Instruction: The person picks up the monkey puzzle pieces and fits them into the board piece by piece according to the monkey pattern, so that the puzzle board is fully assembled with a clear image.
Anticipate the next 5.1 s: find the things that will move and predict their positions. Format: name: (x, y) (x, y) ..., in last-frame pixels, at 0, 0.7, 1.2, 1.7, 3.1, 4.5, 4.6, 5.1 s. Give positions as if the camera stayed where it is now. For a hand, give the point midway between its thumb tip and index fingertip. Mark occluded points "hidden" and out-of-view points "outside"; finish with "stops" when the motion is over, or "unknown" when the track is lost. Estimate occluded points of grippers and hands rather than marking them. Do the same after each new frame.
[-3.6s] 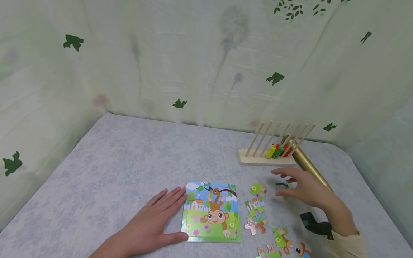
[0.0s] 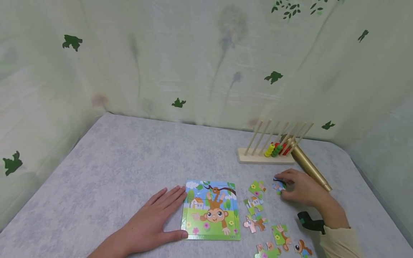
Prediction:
blue puzzle piece with brown branch: (279, 186) (279, 185) (274, 184) (266, 185) (243, 190) (227, 197) (235, 213) (235, 218)
right hand: (272, 186) (272, 185) (268, 184) (259, 184) (236, 187) (222, 192) (223, 192) (224, 197)

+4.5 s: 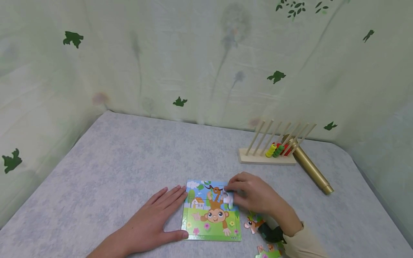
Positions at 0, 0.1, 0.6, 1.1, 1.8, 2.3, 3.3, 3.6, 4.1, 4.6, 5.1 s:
blue puzzle piece with brown branch: (228, 198) (236, 214) (236, 218) (236, 218) (240, 208) (237, 204) (233, 197) (230, 195) stops
right hand: (223, 192) (224, 192) (225, 197) (223, 212) (227, 210) (229, 207) (226, 195) (223, 194) (221, 196) stops

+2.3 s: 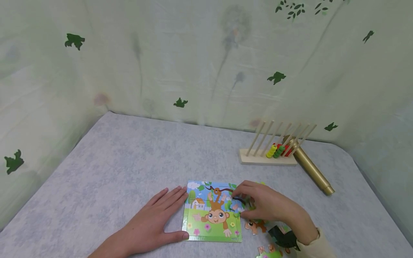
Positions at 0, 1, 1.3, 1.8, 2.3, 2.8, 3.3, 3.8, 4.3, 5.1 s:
blue puzzle piece with brown branch: (237, 205) (234, 198) (230, 196) stops
right hand: (230, 207) (227, 196) (224, 195) (221, 196) (220, 196) (220, 196) (220, 193) (227, 191) (234, 190) (246, 188)

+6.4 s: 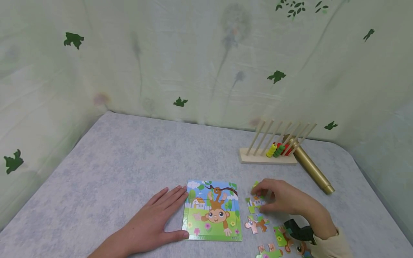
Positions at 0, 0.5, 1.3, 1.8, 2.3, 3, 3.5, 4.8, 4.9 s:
green puzzle piece with house: (256, 204) (255, 204) (253, 202) (253, 202) (252, 203) (253, 204) (251, 201) (235, 197) (234, 197)
right hand: (249, 202) (247, 204) (243, 202) (242, 203) (243, 203) (244, 205) (243, 201) (228, 198) (226, 198)

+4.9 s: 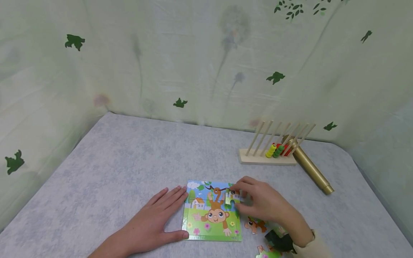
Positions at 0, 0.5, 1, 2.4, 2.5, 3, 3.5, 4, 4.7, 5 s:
green puzzle piece with house: (234, 197) (225, 198) (218, 200) (202, 205) (201, 205) (200, 206) stops
right hand: (226, 198) (218, 199) (210, 201) (196, 205) (195, 206) (192, 208) (190, 209) (190, 209) (191, 210) (193, 211)

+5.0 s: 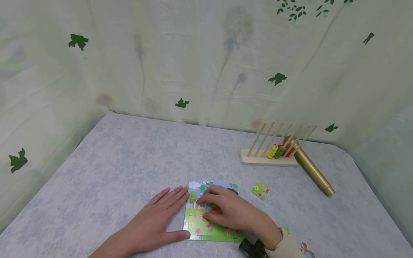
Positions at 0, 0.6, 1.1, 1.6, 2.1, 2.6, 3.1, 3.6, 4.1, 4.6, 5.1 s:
right hand: (194, 211) (197, 211) (214, 214) (224, 210) (231, 206) (237, 199) (246, 196) (251, 194) (252, 199) (247, 209) (244, 213)

